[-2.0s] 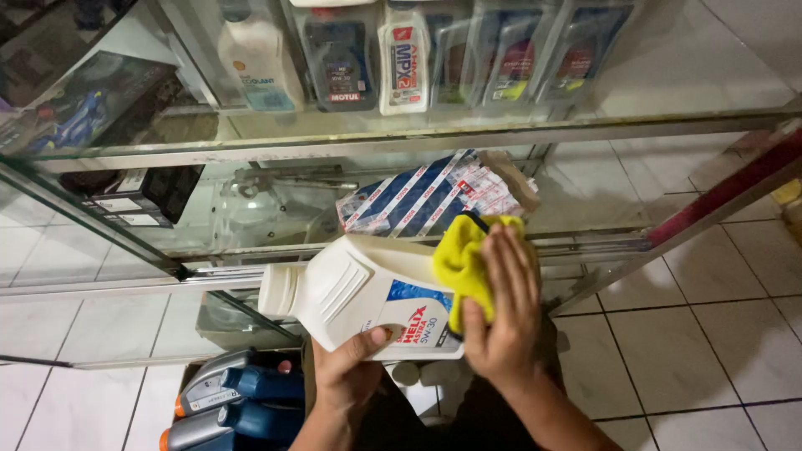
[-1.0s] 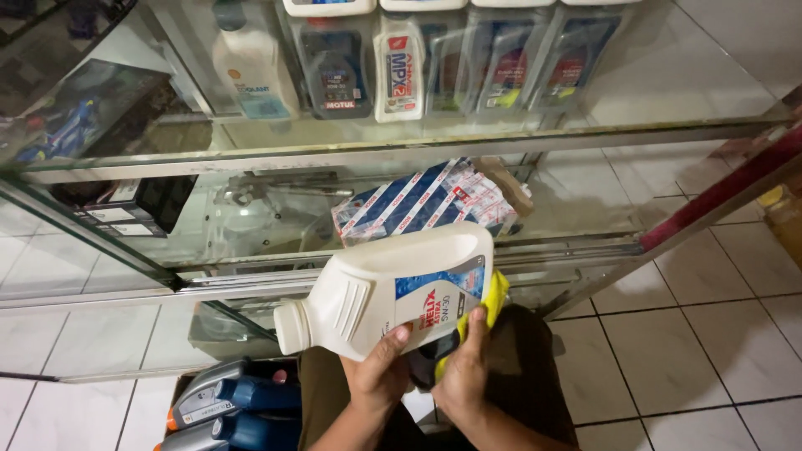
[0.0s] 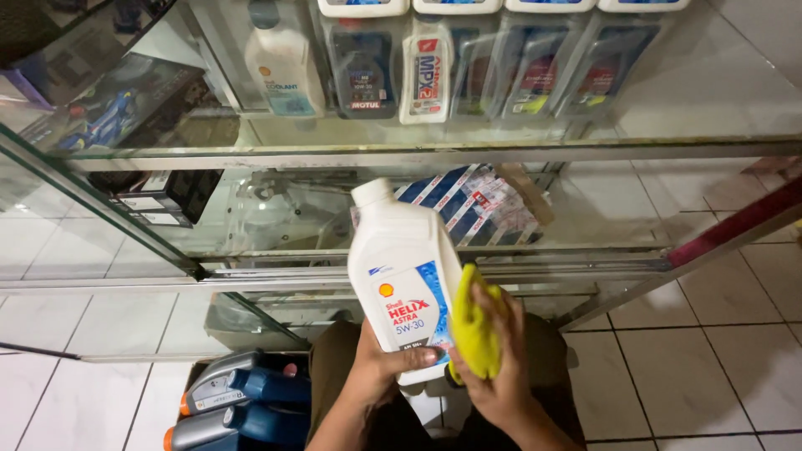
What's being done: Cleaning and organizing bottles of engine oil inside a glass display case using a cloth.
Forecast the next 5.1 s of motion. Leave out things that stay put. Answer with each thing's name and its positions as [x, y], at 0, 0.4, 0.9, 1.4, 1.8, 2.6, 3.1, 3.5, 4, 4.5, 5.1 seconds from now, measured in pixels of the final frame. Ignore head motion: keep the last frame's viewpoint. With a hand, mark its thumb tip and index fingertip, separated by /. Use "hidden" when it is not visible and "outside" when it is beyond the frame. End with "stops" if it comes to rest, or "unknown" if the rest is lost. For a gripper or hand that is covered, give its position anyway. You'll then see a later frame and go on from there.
white Shell Helix 5W-30 oil bottle: [403, 282] [453, 294] [407, 296] [438, 316] [433, 319] [412, 288] [414, 296] [412, 291] [409, 291] [367, 303] [289, 312]
yellow cloth with dark edging: [475, 323] [444, 327] [435, 270] [484, 257] [472, 243] [405, 306] [413, 260] [441, 272] [463, 279] [463, 312] [449, 193]
left hand: [433, 364]/[423, 306] [445, 379]/[444, 321] [421, 375]/[409, 298] [437, 393]/[431, 311] [435, 394]/[423, 314] [421, 374]/[413, 312] [431, 376]/[409, 295] [423, 373]/[401, 290] [435, 373]/[401, 300] [412, 351]/[387, 322] [332, 355]/[309, 329]
right hand: [453, 344]/[476, 294] [403, 402]/[379, 349] [402, 318]/[421, 255] [462, 279]/[503, 208] [451, 252]/[467, 216] [378, 374]/[350, 346] [379, 310]/[385, 250] [432, 299]/[438, 255] [460, 310]/[472, 262] [440, 351]/[446, 326] [465, 231]/[468, 185]

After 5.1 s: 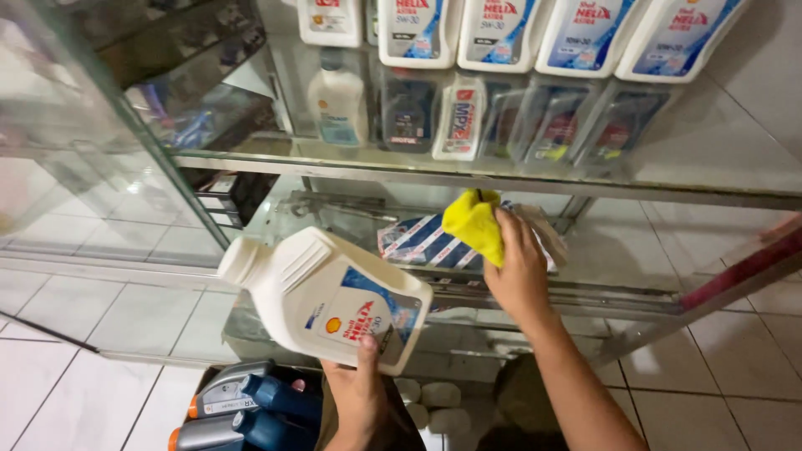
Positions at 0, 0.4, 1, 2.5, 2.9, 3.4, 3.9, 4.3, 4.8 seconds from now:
white Shell Helix 5W-30 oil bottle: [336, 301] [334, 277] [305, 40] outside stops
yellow cloth with dark edging: [475, 224] [454, 242] [468, 251] stops
left hand: [369, 341]/[349, 319] [342, 331]/[311, 290] [301, 68]/[267, 54] [306, 67]/[290, 49] [316, 70]/[290, 41] [312, 79]/[290, 41] [317, 83]/[301, 46] [318, 37]/outside [327, 47]/outside
right hand: [491, 251]/[498, 210] [451, 272]/[453, 250] [348, 121]/[380, 33] [343, 67]/[361, 64] [341, 56]/[356, 61] [347, 51]/[364, 69] [358, 34]/[366, 65] [359, 45]/[376, 49] [357, 48]/[363, 72]

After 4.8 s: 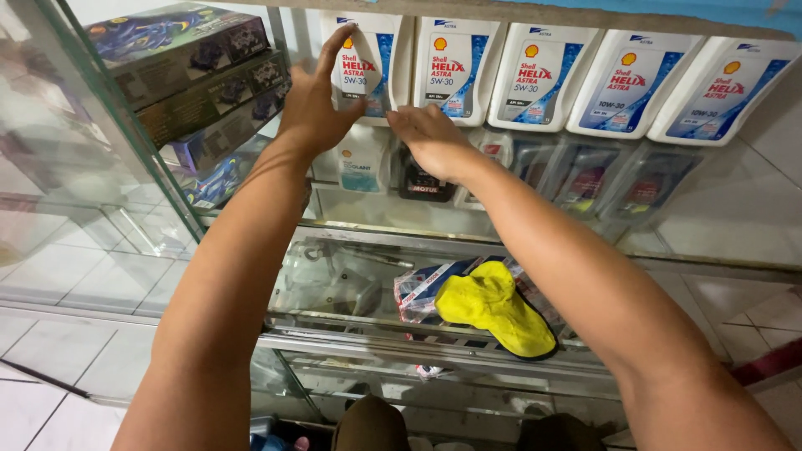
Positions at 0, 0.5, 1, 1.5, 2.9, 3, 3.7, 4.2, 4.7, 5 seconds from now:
white Shell Helix 5W-30 oil bottle: [366, 66] [366, 68] [375, 104] stops
yellow cloth with dark edging: [494, 307] [494, 307] [493, 310] [493, 314] [337, 229] [355, 241] [421, 243] [510, 292] [529, 292] [671, 328]
left hand: [357, 106]/[348, 27] [356, 106]/[349, 28] [372, 173]/[336, 135] [473, 338]/[455, 309] [362, 246]/[360, 217] [387, 256]/[377, 276] [453, 280]/[451, 263] [521, 324]/[478, 263] [433, 285]/[403, 264] [438, 279]/[407, 266]
right hand: [390, 111]/[392, 130] [398, 113]/[403, 108] [423, 305]/[430, 315] [518, 344]/[524, 331] [570, 305]/[571, 305] [569, 309]/[575, 304] [567, 312]/[572, 314] [512, 339]/[516, 290] [542, 315]/[538, 296] [653, 331]/[678, 325]

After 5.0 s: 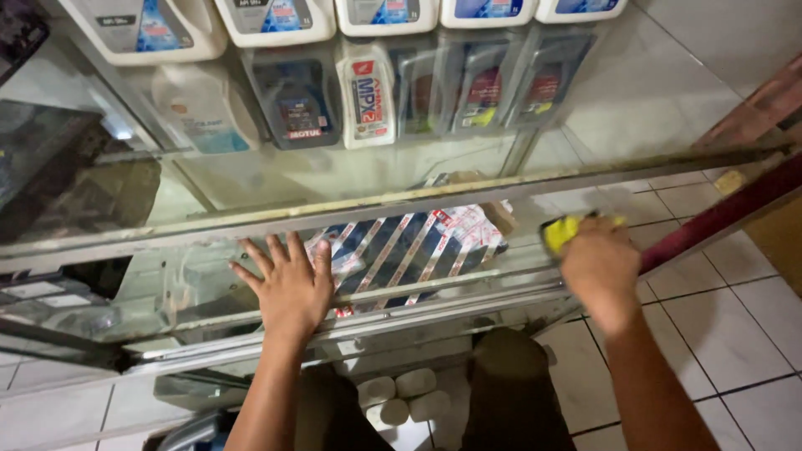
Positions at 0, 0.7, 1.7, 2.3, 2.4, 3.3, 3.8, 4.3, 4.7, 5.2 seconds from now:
yellow cloth with dark edging: [576, 234] [465, 177] [463, 227] [557, 203] [532, 203] [438, 193] [295, 204] [252, 224] [187, 238] [314, 266]
left hand: [327, 248]/[293, 239] [327, 241]/[293, 248] [327, 253]/[277, 229] [269, 288]/[212, 252] [269, 288]/[218, 248] [239, 288]/[189, 261] [237, 286]/[186, 263] [175, 317]/[151, 264] [166, 322]/[127, 281] [283, 277]/[216, 261]
right hand: [560, 244]/[582, 232] [455, 179]/[458, 171] [462, 237]/[462, 218] [535, 214]/[552, 197] [521, 225]/[525, 216] [426, 209]/[439, 217] [271, 225]/[274, 195] [231, 249]/[222, 204] [163, 254]/[152, 222] [310, 286]/[303, 258]

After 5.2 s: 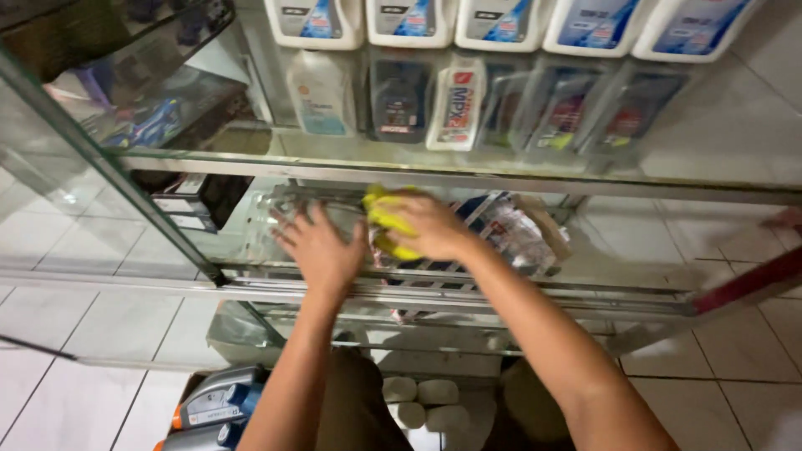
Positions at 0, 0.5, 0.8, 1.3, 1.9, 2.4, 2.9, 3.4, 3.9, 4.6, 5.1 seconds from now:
yellow cloth with dark edging: [392, 222] [573, 191] [415, 251] [569, 226] [473, 178] [528, 232] [600, 177] [653, 238] [496, 212] [575, 211] [419, 218]
left hand: [363, 227]/[314, 203] [399, 222]/[359, 193] [396, 219]/[361, 190] [401, 218]/[368, 190] [393, 219]/[361, 196] [441, 224]/[420, 186] [476, 236]/[443, 195] [475, 239]/[441, 195] [477, 239]/[441, 196] [359, 227]/[319, 201] [353, 219]/[316, 200]
right hand: [386, 236]/[383, 214] [550, 203]/[571, 221] [390, 275]/[401, 235] [537, 238]/[563, 200] [458, 199]/[470, 227] [512, 243]/[508, 221] [593, 183]/[593, 187] [631, 250]/[661, 234] [482, 217]/[469, 208] [553, 200]/[572, 205] [425, 227]/[424, 210]

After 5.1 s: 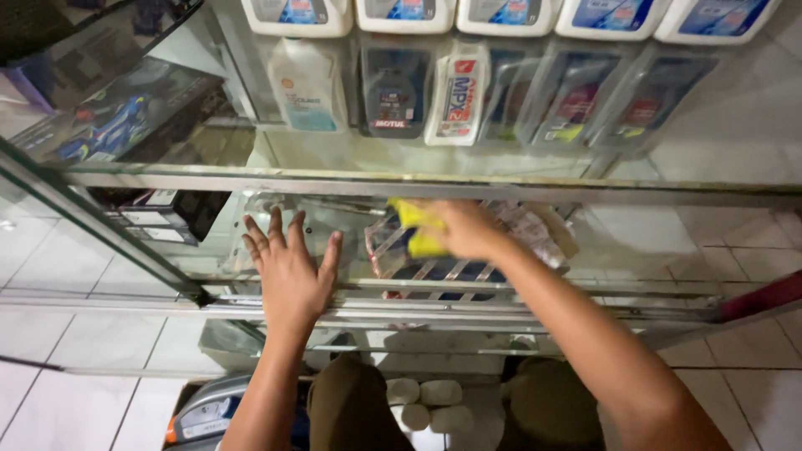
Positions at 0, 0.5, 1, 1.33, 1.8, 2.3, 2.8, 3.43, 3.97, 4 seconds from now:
yellow cloth with dark edging: [417, 225] [384, 273] [390, 161] [343, 242] [304, 158] [282, 233] [549, 227] [523, 233] [402, 195] [401, 194]
left hand: [342, 237]/[301, 215] [339, 237]/[298, 217] [324, 231]/[298, 213] [324, 240]/[297, 217] [318, 230]/[291, 203] [320, 253]/[271, 225] [397, 260]/[361, 213] [405, 250]/[350, 214] [399, 237]/[349, 203] [399, 236]/[349, 203]
right hand: [425, 236]/[422, 216] [389, 334]/[353, 271] [370, 178]/[375, 155] [354, 275]/[340, 256] [286, 186]/[286, 149] [286, 280]/[286, 247] [534, 245]/[531, 216] [492, 257]/[510, 217] [390, 226]/[400, 219] [386, 224]/[398, 217]

